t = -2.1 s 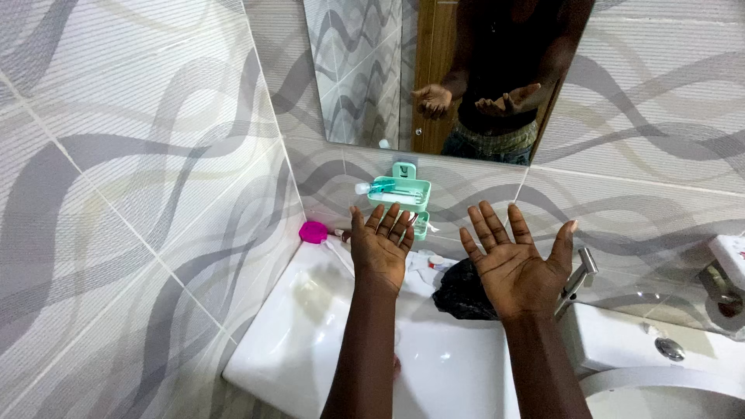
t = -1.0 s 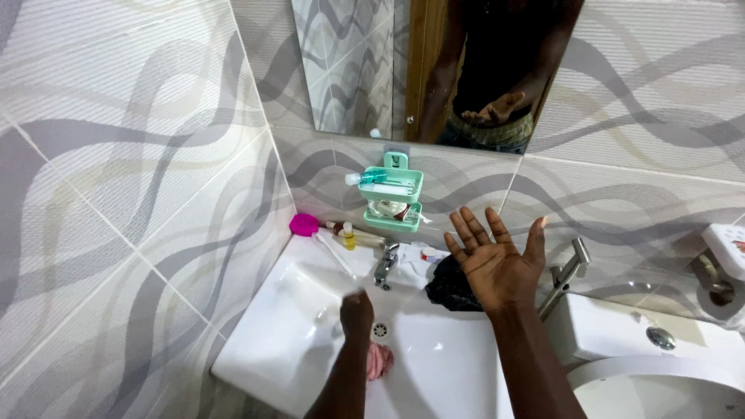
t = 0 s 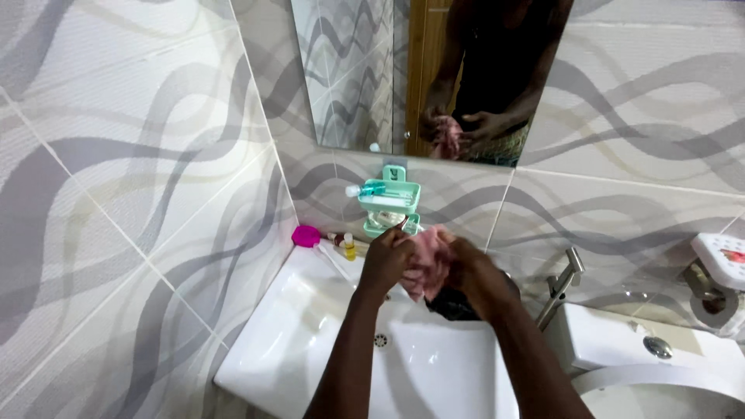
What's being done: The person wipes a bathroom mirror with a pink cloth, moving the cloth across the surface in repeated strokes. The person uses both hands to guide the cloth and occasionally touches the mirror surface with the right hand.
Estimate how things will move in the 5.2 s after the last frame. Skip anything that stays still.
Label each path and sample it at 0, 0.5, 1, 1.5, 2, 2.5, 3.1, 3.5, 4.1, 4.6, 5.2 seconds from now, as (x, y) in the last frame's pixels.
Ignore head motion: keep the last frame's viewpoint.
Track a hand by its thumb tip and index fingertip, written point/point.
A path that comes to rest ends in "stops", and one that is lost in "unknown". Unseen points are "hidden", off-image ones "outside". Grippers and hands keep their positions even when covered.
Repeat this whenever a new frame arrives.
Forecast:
pink cloth: (426, 261) (463, 215) (509, 123) (494, 15) outside outside outside outside outside outside outside
left hand: (410, 244)/(412, 244) (458, 242)/(427, 206) (486, 167)/(456, 120) (475, 45)/(445, 11) outside outside outside outside outside outside outside
right hand: (452, 235)/(431, 248) (464, 211)/(443, 210) (489, 129)/(478, 148) outside outside outside outside outside outside outside outside

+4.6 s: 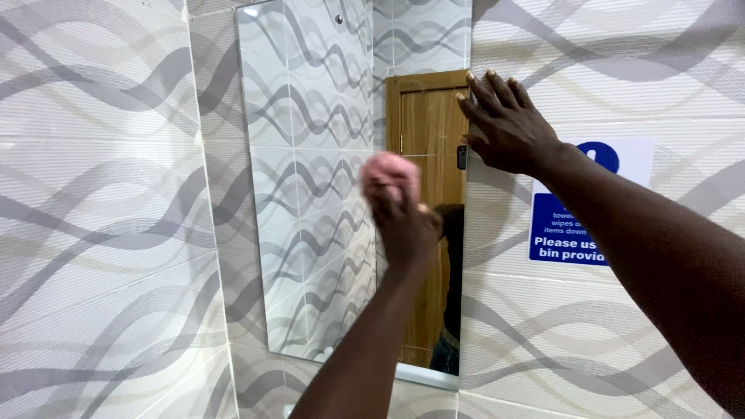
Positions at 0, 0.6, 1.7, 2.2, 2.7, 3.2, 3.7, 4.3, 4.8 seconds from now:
pink cloth: (390, 179) (415, 152) (391, 135) (347, 174) (356, 171) (367, 159) (374, 154) (387, 146) (366, 136)
left hand: (424, 205)/(405, 170) (430, 191)/(424, 155) (403, 169)/(393, 132) (340, 167)/(326, 152) (343, 164)/(339, 151) (359, 157)/(352, 143) (368, 151)/(359, 134) (420, 177)/(399, 135) (399, 165)/(377, 126)
right hand: (463, 140)/(461, 94) (467, 136)/(466, 88) (433, 176)/(427, 123) (592, 94)/(514, 112) (560, 132)/(484, 154) (557, 138)/(481, 161) (575, 116)/(492, 144) (466, 141)/(446, 102) (480, 122)/(466, 82)

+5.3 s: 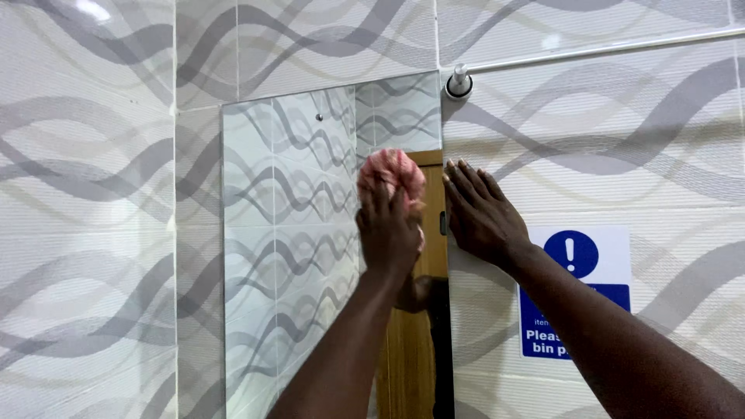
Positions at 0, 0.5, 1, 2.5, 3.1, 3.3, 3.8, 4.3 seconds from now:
pink cloth: (391, 180) (406, 184) (412, 168) (368, 153) (376, 147) (368, 159) (363, 177) (351, 192)
left hand: (417, 208)/(401, 184) (412, 197)/(412, 176) (438, 186)/(423, 149) (395, 166)/(378, 132) (398, 175)/(389, 145) (384, 186)/(381, 159) (383, 205)/(379, 173) (383, 200)/(372, 167)
right hand: (450, 209)/(447, 173) (448, 215)/(445, 180) (444, 214)/(445, 171) (437, 172)/(434, 133) (439, 170)/(434, 131) (442, 171)/(438, 132) (456, 133)/(453, 127) (453, 153)/(445, 163)

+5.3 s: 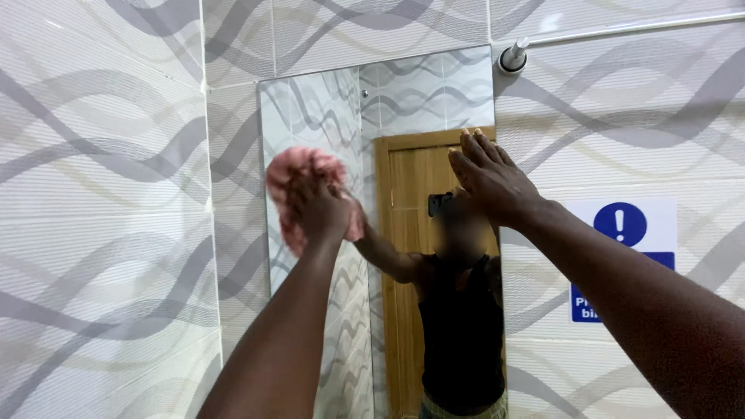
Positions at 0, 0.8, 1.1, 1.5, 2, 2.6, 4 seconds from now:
pink cloth: (310, 190) (373, 169) (358, 167) (364, 141) (372, 120) (407, 141) (425, 129)
left hand: (287, 175)/(261, 157) (401, 185)/(390, 153) (394, 172)/(376, 150) (395, 134)/(386, 114) (410, 122)/(397, 96) (426, 164)/(421, 136) (462, 143)/(455, 107)
right hand: (455, 198)/(454, 149) (460, 182)/(460, 138) (461, 184)/(459, 141) (454, 187)/(456, 139) (450, 192)/(459, 131) (456, 186)/(463, 120) (490, 134)/(483, 94)

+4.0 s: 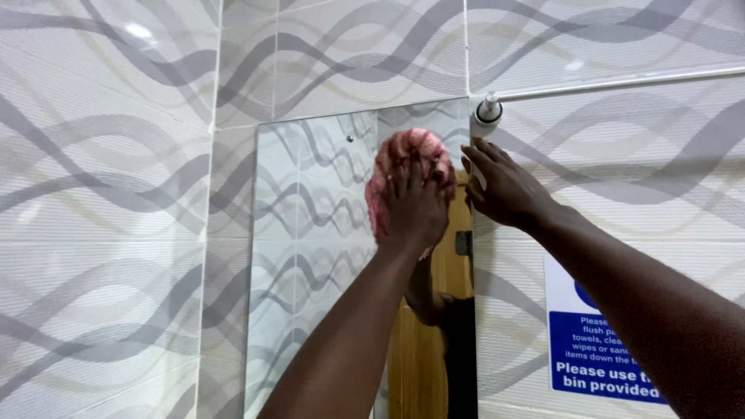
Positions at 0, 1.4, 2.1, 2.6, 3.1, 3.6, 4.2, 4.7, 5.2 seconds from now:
pink cloth: (410, 175) (345, 145) (293, 180) (292, 177) (291, 157) (270, 180) (287, 246) (278, 289) (328, 284)
left hand: (445, 190)/(438, 156) (371, 157)/(362, 134) (322, 182)/(306, 165) (319, 180)/(308, 163) (314, 163)/(302, 146) (295, 184)/(284, 167) (313, 252)/(298, 232) (309, 277)/(285, 264) (368, 284)/(345, 258)
right hand: (470, 183)/(464, 145) (443, 193)/(440, 153) (386, 205)/(382, 166) (372, 215)/(368, 177) (365, 223)/(361, 186) (378, 227)/(372, 190) (379, 231)/(376, 192) (386, 233)/(385, 195) (398, 239)/(395, 200)

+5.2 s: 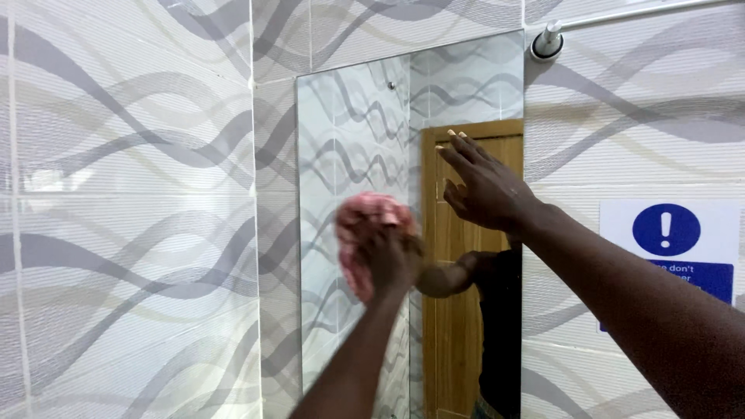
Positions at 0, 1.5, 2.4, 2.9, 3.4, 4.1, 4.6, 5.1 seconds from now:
pink cloth: (374, 236) (455, 260) (470, 307) (481, 286) (421, 280) (425, 277) (416, 231) (400, 191)
left hand: (414, 235)/(389, 210) (485, 287)/(480, 252) (483, 305)/(476, 279) (501, 282)/(503, 262) (457, 293)/(437, 257) (452, 269)/(437, 252) (449, 239)/(430, 205) (412, 193)/(405, 175)
right hand: (448, 188)/(444, 147) (469, 201)/(466, 158) (478, 199)/(475, 158) stops

